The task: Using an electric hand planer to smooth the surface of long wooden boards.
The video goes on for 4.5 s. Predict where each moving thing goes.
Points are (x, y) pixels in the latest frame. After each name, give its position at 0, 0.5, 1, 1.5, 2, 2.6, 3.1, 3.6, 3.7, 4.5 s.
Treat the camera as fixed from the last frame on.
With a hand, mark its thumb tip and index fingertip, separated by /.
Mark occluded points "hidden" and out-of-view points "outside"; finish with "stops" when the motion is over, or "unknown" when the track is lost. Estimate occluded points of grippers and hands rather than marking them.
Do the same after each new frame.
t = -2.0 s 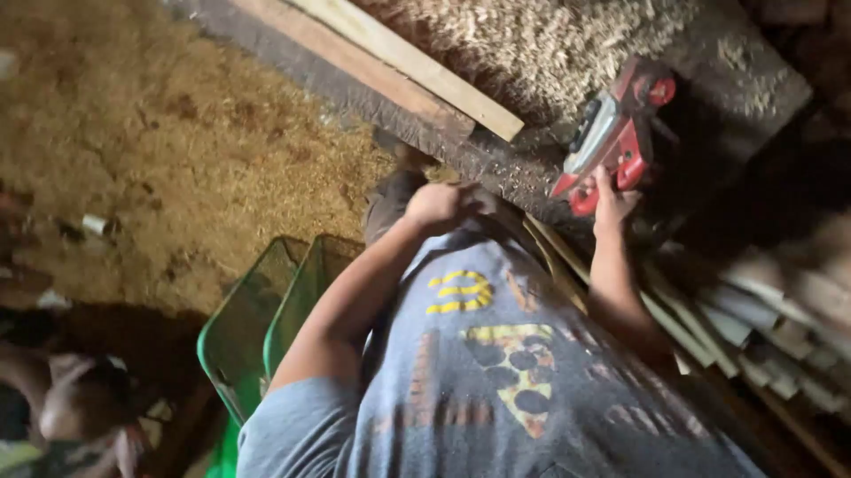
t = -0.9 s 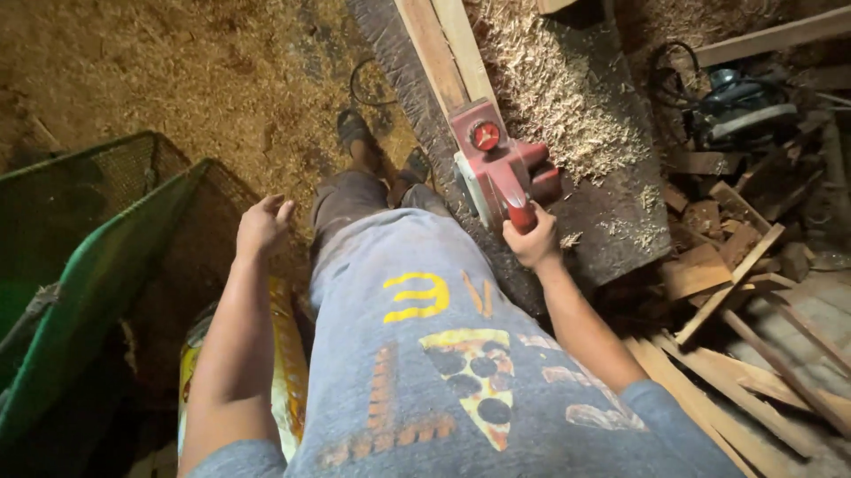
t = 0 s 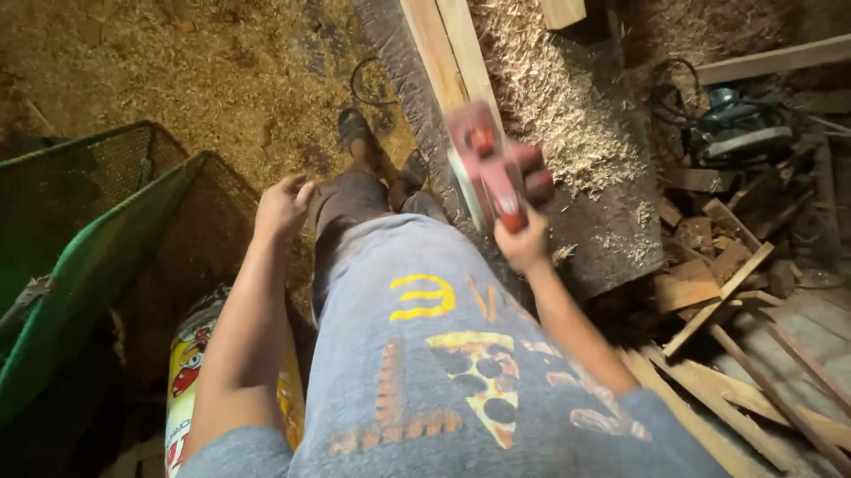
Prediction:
red electric hand planer: (496, 170) (451, 51) (501, 174) (464, 60) (493, 147) (470, 77) (486, 122) (487, 136) (479, 101) (505, 190)
left hand: (313, 183)/(304, 177) (300, 196)/(295, 192) (318, 190)/(311, 187) (311, 203)/(306, 200) (335, 189)/(328, 184) (316, 205)/(310, 204) (339, 189)/(333, 183) (328, 190)/(323, 188) (324, 199)/(317, 198) (340, 194)/(333, 189)
right hand: (500, 222)/(506, 213) (457, 100)/(461, 93) (503, 228)/(514, 224) (467, 107)/(472, 100) (492, 199)/(501, 184) (475, 130)/(480, 124) (487, 173)/(493, 160) (490, 190)/(497, 183) (480, 152)/(490, 148) (508, 242)/(517, 239)

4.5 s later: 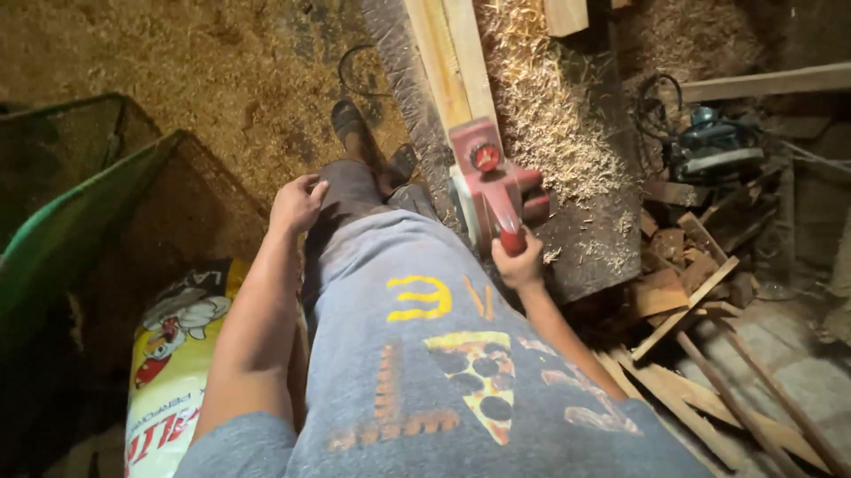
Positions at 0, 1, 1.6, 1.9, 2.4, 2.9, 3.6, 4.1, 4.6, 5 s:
red electric hand planer: (496, 190) (455, 20) (485, 151) (457, 32) (435, 21) (481, 174) outside (465, 70) (470, 115) outside
left hand: (324, 183)/(317, 178) (307, 185)/(303, 182) (326, 167)/(319, 165) (311, 167)/(306, 169) (306, 170)/(303, 170) (320, 163)/(314, 161) (303, 147)/(300, 151) (300, 150)/(294, 149) (311, 144)/(305, 141) (279, 102)/(270, 106)
right hand: (496, 243)/(505, 241) (442, 15)/(453, 22) (484, 208)/(495, 202) (462, 92)/(473, 81) (453, 11)/(443, 33) (483, 230)/(491, 225) outside (459, 126)/(473, 109) (470, 171)/(479, 167) (432, 7)/(441, 5)

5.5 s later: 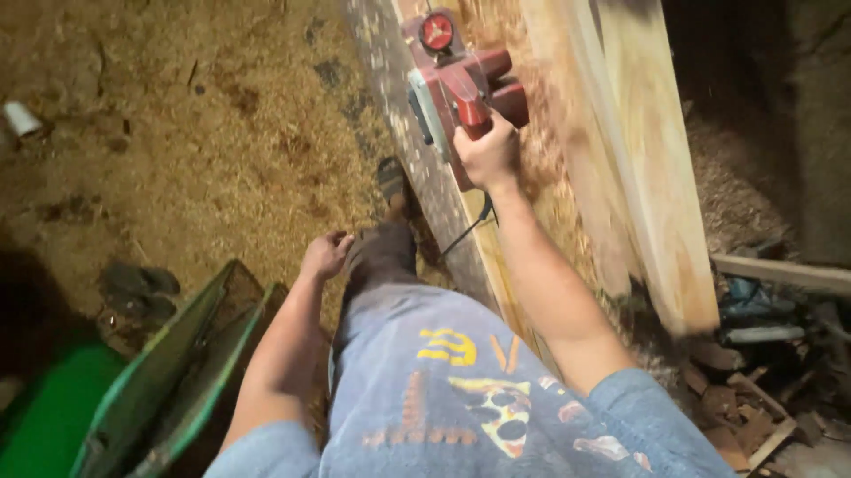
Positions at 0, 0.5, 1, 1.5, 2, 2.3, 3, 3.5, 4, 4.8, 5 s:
red electric hand planer: (461, 88) (409, 2) (504, 239) (442, 69) outside outside outside outside outside outside outside
left hand: (351, 236)/(343, 235) (318, 200)/(315, 198) (333, 221)/(325, 220) (329, 75)/(328, 82) outside outside outside outside outside outside outside
right hand: (462, 129)/(471, 126) outside (503, 289)/(511, 282) (446, 121)/(458, 120) outside outside outside outside outside outside outside

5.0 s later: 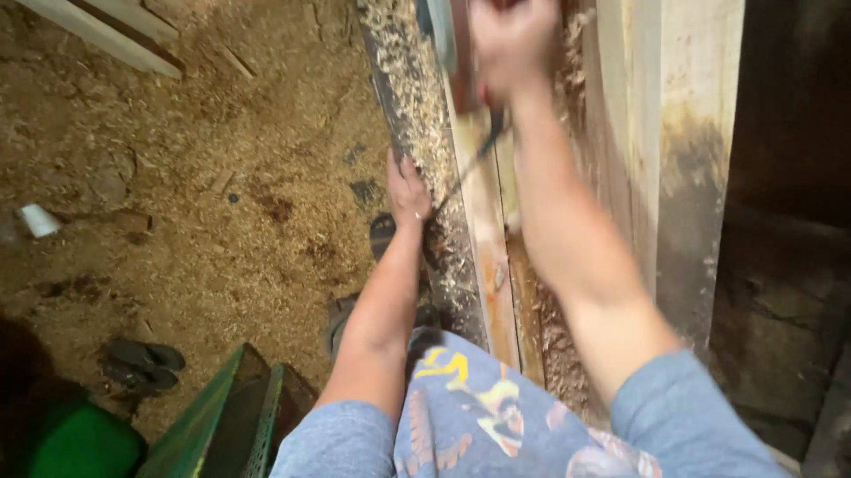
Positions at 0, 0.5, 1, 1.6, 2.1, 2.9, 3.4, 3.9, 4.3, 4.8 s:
red electric hand planer: (460, 29) (520, 271) (512, 220) (489, 4) (522, 327) outside (489, 128) (507, 232) (478, 2) (529, 205)
left hand: (403, 159)/(390, 148) (404, 156)/(392, 146) (405, 157)/(394, 144) (402, 160)/(390, 146) (406, 157)/(394, 144) (396, 156)/(383, 140) (396, 154)/(387, 138) (394, 158)/(385, 142) (398, 156)/(389, 138) (396, 112)/(395, 107)
right hand: outside/(489, 24) (517, 326)/(526, 314) (509, 279)/(520, 271) (478, 19)/(486, 35) (520, 382)/(528, 379) outside/(454, 17) unknown

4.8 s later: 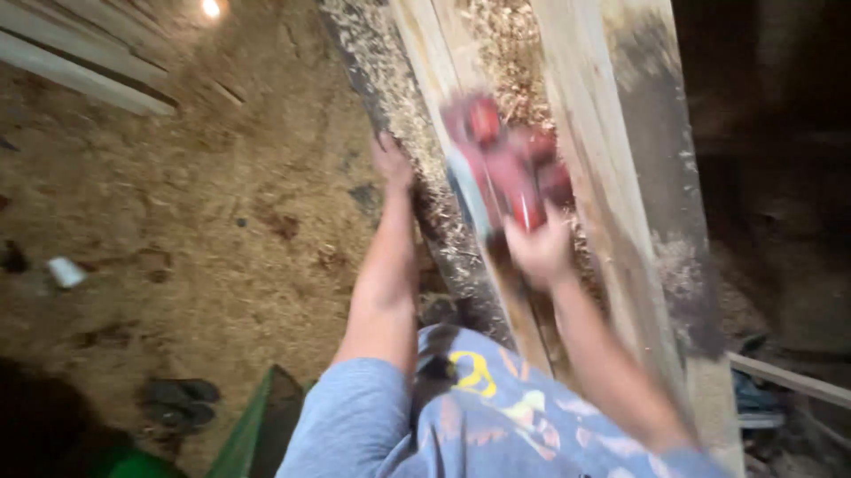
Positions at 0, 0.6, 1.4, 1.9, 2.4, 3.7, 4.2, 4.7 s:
red electric hand planer: (505, 170) (513, 237) (468, 102) (509, 254) (470, 108) (525, 285) (458, 76) (506, 229)
left hand: (382, 125)/(382, 125) (393, 160)/(385, 152) (392, 160)/(380, 154) (386, 141)/(380, 138) (388, 156)/(381, 148) (387, 157)/(380, 141) (385, 155)/(378, 144) (382, 162)/(372, 152)
right hand: (508, 218)/(519, 206) (516, 286)/(524, 285) (469, 145)/(470, 142) (518, 264)/(530, 256) (473, 162)/(480, 159) (527, 331)/(535, 332) (458, 109)/(464, 119) unknown

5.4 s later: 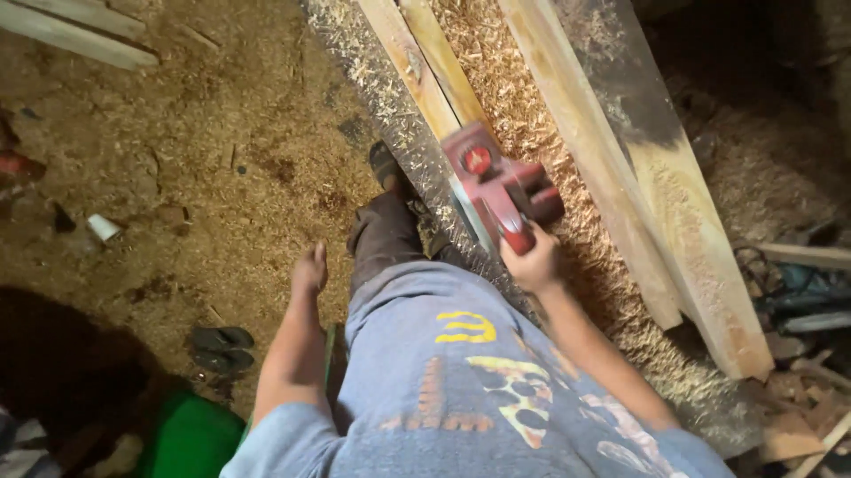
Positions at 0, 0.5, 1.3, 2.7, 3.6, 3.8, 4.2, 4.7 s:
red electric hand planer: (499, 194) (404, 12) (500, 213) outside (449, 128) (408, 54) outside outside
left hand: (323, 242)/(317, 251) (300, 203)/(303, 209) (323, 198)/(325, 204) (294, 179)/(305, 192) (328, 129)/(335, 144) (307, 71)/(316, 81) outside (302, 2)/(302, 2)
right hand: (502, 240)/(511, 237) (405, 65)/(413, 62) (502, 253)/(511, 247) outside (455, 179)/(468, 175) (416, 109)/(430, 107) outside outside

